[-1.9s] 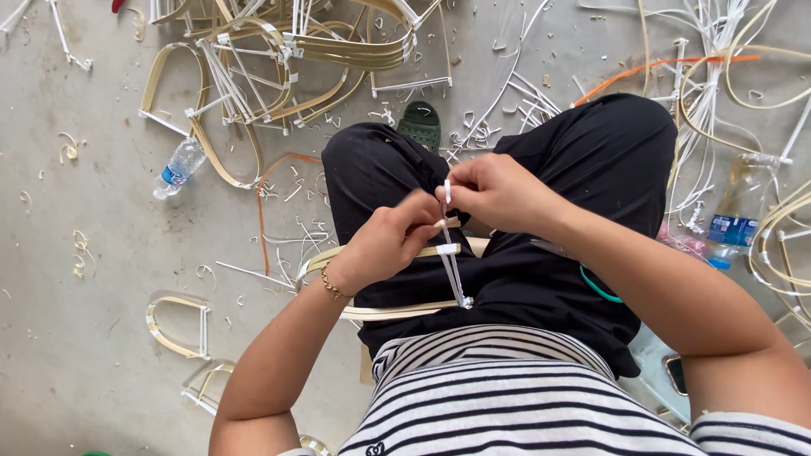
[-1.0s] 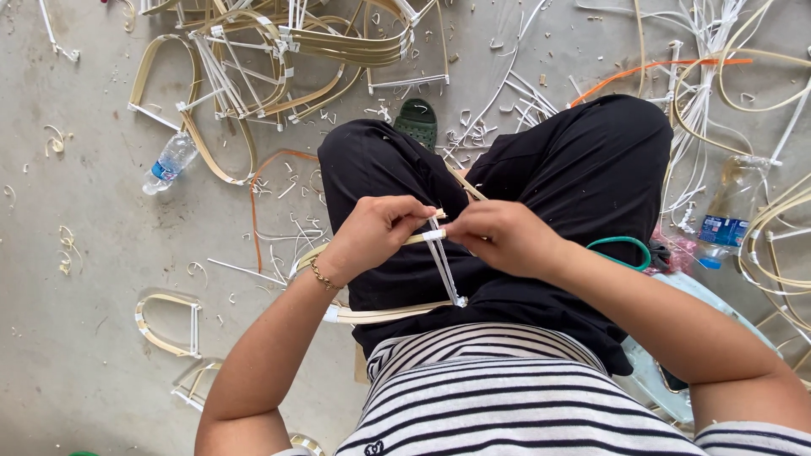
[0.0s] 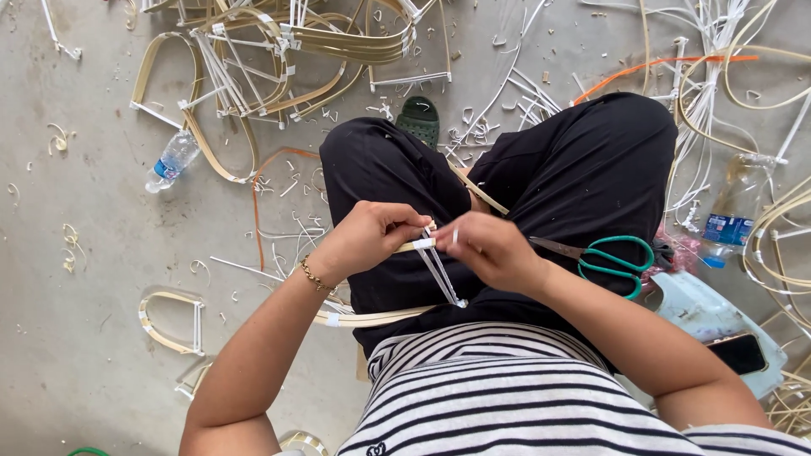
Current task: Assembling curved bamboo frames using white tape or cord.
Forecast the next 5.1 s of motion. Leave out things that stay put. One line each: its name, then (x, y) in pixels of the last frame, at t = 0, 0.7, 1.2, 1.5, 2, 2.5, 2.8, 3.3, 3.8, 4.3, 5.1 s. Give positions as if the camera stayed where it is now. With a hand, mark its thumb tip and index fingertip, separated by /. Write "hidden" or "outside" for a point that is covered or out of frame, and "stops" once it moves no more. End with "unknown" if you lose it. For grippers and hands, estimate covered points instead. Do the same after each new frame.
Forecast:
left hand: (420, 231)/(425, 221) (420, 233)/(410, 231) (421, 236)/(412, 232) (422, 244)/(415, 238) (426, 251)/(416, 244) (427, 248)/(414, 245) (428, 248)/(416, 244) (428, 255)/(418, 249) (427, 257)/(417, 250) (419, 237)/(411, 236) (429, 242)/(418, 239)
right hand: (449, 246)/(449, 244) (453, 268)/(437, 246) (438, 267)/(428, 223) (437, 251)/(423, 233) (435, 240)/(427, 246) (445, 256)/(429, 241) (428, 211)/(419, 220) (445, 214)/(432, 228) (448, 227)/(434, 239) (439, 240)/(439, 231) (437, 240)/(439, 230)

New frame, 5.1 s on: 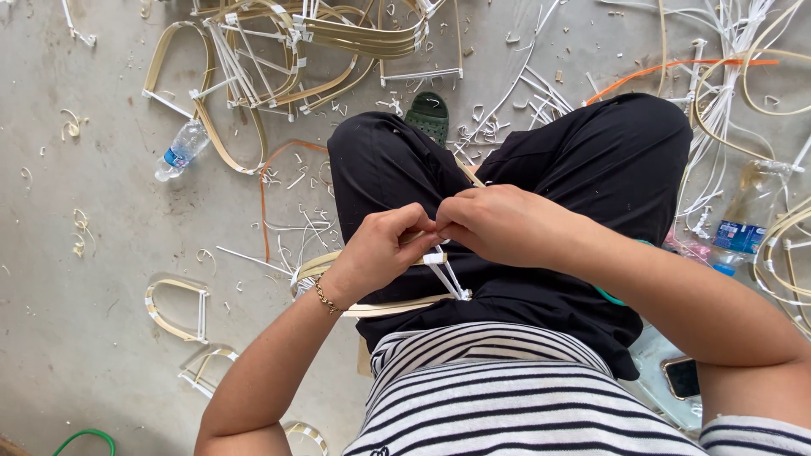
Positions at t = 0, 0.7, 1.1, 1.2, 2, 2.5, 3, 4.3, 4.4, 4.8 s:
U-shaped bamboo frame with white cord: (380, 279) (384, 275) (388, 276) (388, 276) (388, 274) (383, 266) (308, 253) (498, 230) (513, 206) (506, 208)
green-handled scissors: (616, 279) (616, 279) (616, 279) (616, 279) (616, 279) (616, 279) (637, 280) (607, 263) stops
left hand: (439, 238)/(427, 234) (438, 238)/(427, 235) (432, 234)/(431, 219) (434, 233)/(436, 218) (428, 236)/(439, 225) (402, 218)/(407, 180) (370, 146)/(385, 143) (450, 116)/(458, 86) (438, 111)/(441, 80) (432, 180)/(427, 132)
right hand: (447, 236)/(449, 226) (453, 234)/(441, 226) (460, 228)/(440, 219) (462, 237)/(439, 227) (439, 232)/(445, 231) (547, 230)/(544, 212) (629, 277)/(628, 229) (596, 262)/(590, 216) (589, 263)/(585, 201) (604, 191)/(587, 161)

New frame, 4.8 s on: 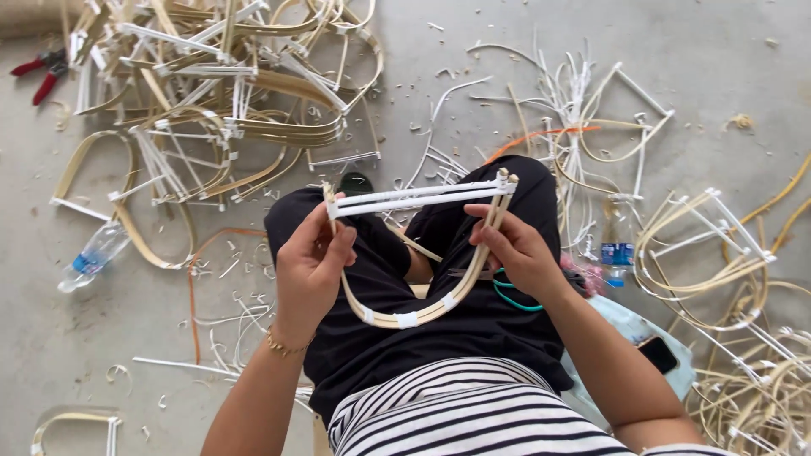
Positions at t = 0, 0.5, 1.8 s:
left hand: (351, 230)/(342, 195) (366, 236)/(357, 198) (240, 193)/(232, 197)
right hand: (486, 230)/(470, 211) (487, 223)/(486, 200) (496, 204)/(484, 180)

